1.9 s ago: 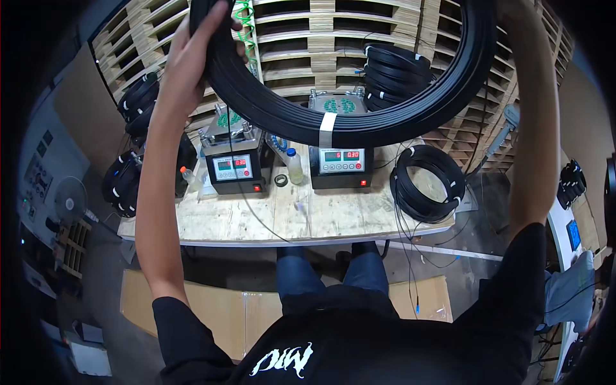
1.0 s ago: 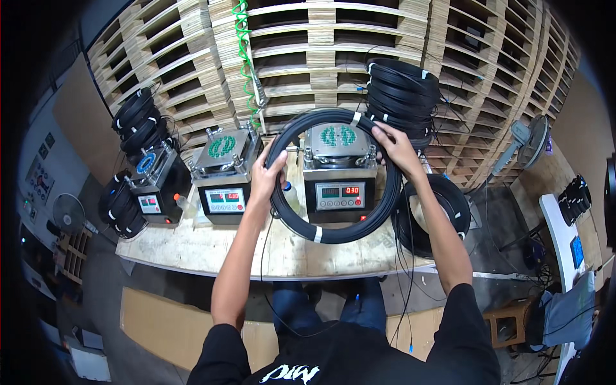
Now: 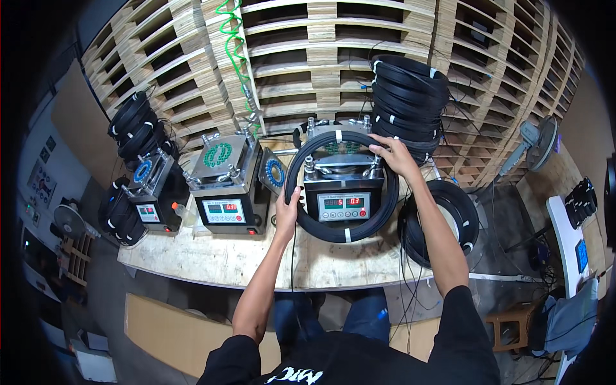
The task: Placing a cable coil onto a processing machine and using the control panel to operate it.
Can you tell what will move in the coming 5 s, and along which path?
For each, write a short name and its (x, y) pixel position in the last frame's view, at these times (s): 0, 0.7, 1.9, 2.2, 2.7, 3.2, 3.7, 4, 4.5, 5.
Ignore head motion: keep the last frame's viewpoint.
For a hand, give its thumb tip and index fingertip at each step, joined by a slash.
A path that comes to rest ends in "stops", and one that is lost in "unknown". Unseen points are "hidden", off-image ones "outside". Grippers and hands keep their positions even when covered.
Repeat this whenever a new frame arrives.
blue cable connector: (382, 314) (379, 317) (396, 249) (358, 206) (342, 188) (348, 188) (353, 189) (286, 192) (316, 186) (341, 196)
blue cable connector: hidden (410, 359) (421, 384) (409, 365) (411, 368) hidden hidden hidden hidden (348, 222)
left hand: (298, 189)/(296, 181) (278, 306)/(282, 301) (342, 287)/(343, 282) (372, 253)/(374, 246) (378, 235)/(362, 204) (365, 239)/(360, 221) (326, 229)/(320, 226) (283, 207)/(285, 196) (312, 200)/(322, 207) (339, 214)/(343, 225)
right hand: (372, 146)/(371, 135) (433, 257)/(442, 235) (422, 217)/(426, 225) (386, 212)/(381, 205) (377, 243)/(363, 221) (423, 176)/(410, 172) (372, 222)/(363, 224) (379, 237)/(367, 238) (367, 236)/(361, 224) (354, 231)/(353, 218)

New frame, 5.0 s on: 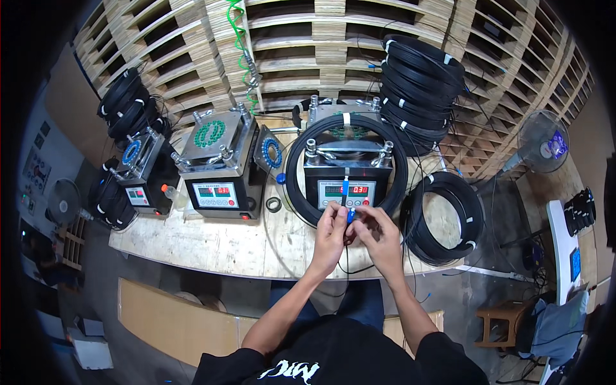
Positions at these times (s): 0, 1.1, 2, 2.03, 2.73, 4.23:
blue cable connector: (346, 187) (366, 223) (360, 239) (358, 239) (357, 239) (376, 218)
blue cable connector: (351, 216) (367, 224) (365, 237) (364, 237) (363, 236) (380, 214)
left hand: (342, 208)/(345, 219) (356, 229)/(357, 219) (346, 231)/(346, 225) (348, 235)/(349, 228) (323, 213)/(321, 208) (347, 226)/(348, 212)
right hand: (357, 226)/(357, 211) (366, 229)/(363, 223) (364, 243)/(360, 235) (363, 243)/(359, 235) (362, 242)/(358, 234) (383, 221)/(382, 211)

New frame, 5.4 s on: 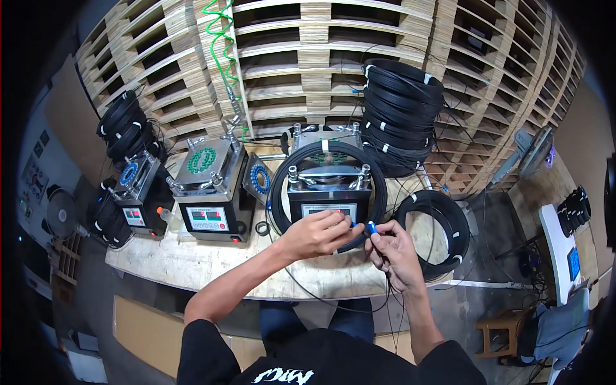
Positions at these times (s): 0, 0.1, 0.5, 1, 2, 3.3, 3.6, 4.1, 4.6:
blue cable connector: (354, 224) (355, 223) (337, 172) (320, 129) hidden (321, 140) stops
blue cable connector: (372, 227) (366, 227) (401, 208) (354, 126) hidden (334, 139) stops
left hand: (342, 236)/(361, 227) (342, 233)/(359, 222) (338, 193)/(342, 183) (317, 131)/(314, 130) (326, 143)/(324, 135) (309, 115)/(313, 116) (302, 114)/(314, 125) (296, 115)/(311, 124) (297, 119)/(309, 123)
right hand: (373, 235)/(374, 234) (372, 232)/(374, 231) (405, 213)/(405, 208) (357, 128)/(353, 121) (340, 137)/(337, 135) (344, 120)/(339, 121) (342, 118)/(350, 131) (361, 125)/(361, 131) (365, 125)/(358, 128)

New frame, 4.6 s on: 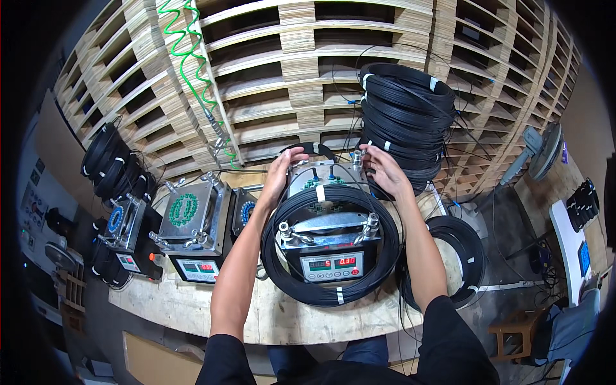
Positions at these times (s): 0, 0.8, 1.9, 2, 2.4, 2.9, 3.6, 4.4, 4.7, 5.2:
left hand: (288, 148)/(303, 149) (311, 144)/(316, 159) (287, 144)/(288, 143) (288, 145)/(285, 143) (280, 152)/(283, 151) (285, 151)/(290, 154) (318, 236)/(304, 232) (283, 244)/(278, 228) (284, 244)/(275, 228) (280, 239)/(276, 237)
right hand: (369, 147)/(361, 150) (368, 146)/(365, 152) (367, 141)/(365, 153) (370, 142)/(367, 153) (372, 141)/(368, 151) (371, 141)/(367, 151) (375, 143)/(371, 150) (379, 242)/(377, 229) (380, 246)/(380, 233) (371, 244)/(370, 231)

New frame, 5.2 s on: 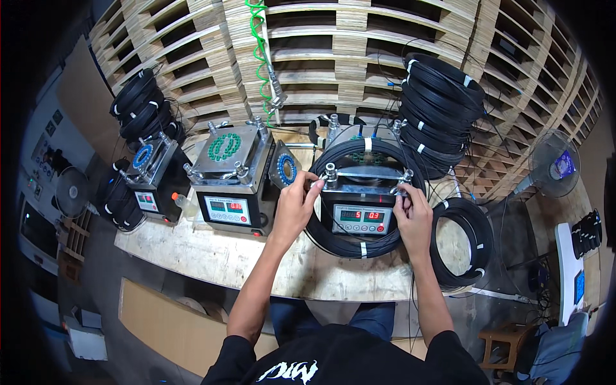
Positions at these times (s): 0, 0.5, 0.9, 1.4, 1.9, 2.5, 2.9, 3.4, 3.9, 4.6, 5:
left hand: (320, 183)/(315, 181) (317, 184)/(311, 185) (315, 182)/(310, 185) (315, 182)/(311, 185) (316, 181)/(311, 185) (318, 185)/(312, 185) (318, 181)/(313, 182) (315, 183)/(305, 163) (312, 183)/(308, 165) (313, 183)/(308, 166) (316, 180)/(311, 178)
right hand: (400, 200)/(401, 188) (405, 195)/(412, 194) (418, 185)/(421, 198) (425, 183)/(429, 180) (420, 189)/(424, 185) (414, 188)/(417, 193) (414, 187)/(418, 188) (370, 261)/(380, 232) (367, 263)/(376, 230) (367, 263)/(376, 228) (416, 193)/(424, 186)

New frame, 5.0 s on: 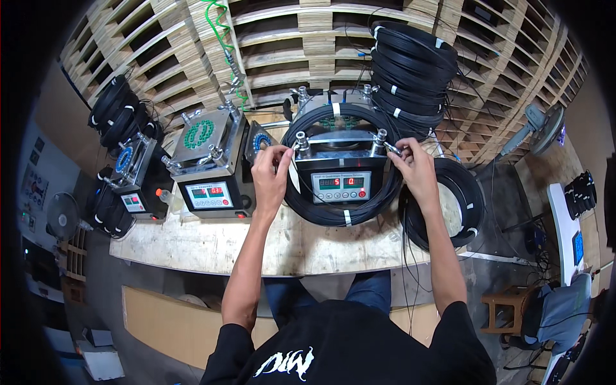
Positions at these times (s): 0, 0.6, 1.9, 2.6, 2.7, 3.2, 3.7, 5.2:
left hand: (289, 151)/(285, 151) (278, 174)/(273, 160) (282, 189)/(276, 179) (302, 183)/(285, 175) (307, 178)/(288, 171) (290, 177)/(279, 165) (289, 172)/(276, 160) (278, 154)/(279, 142)
right hand: (393, 153)/(400, 146) (379, 185)/(407, 164) (398, 180)/(412, 166) (393, 186)/(407, 171) (397, 183)/(405, 171) (388, 183)/(393, 180) (396, 170)/(400, 167) (411, 154)/(404, 145)

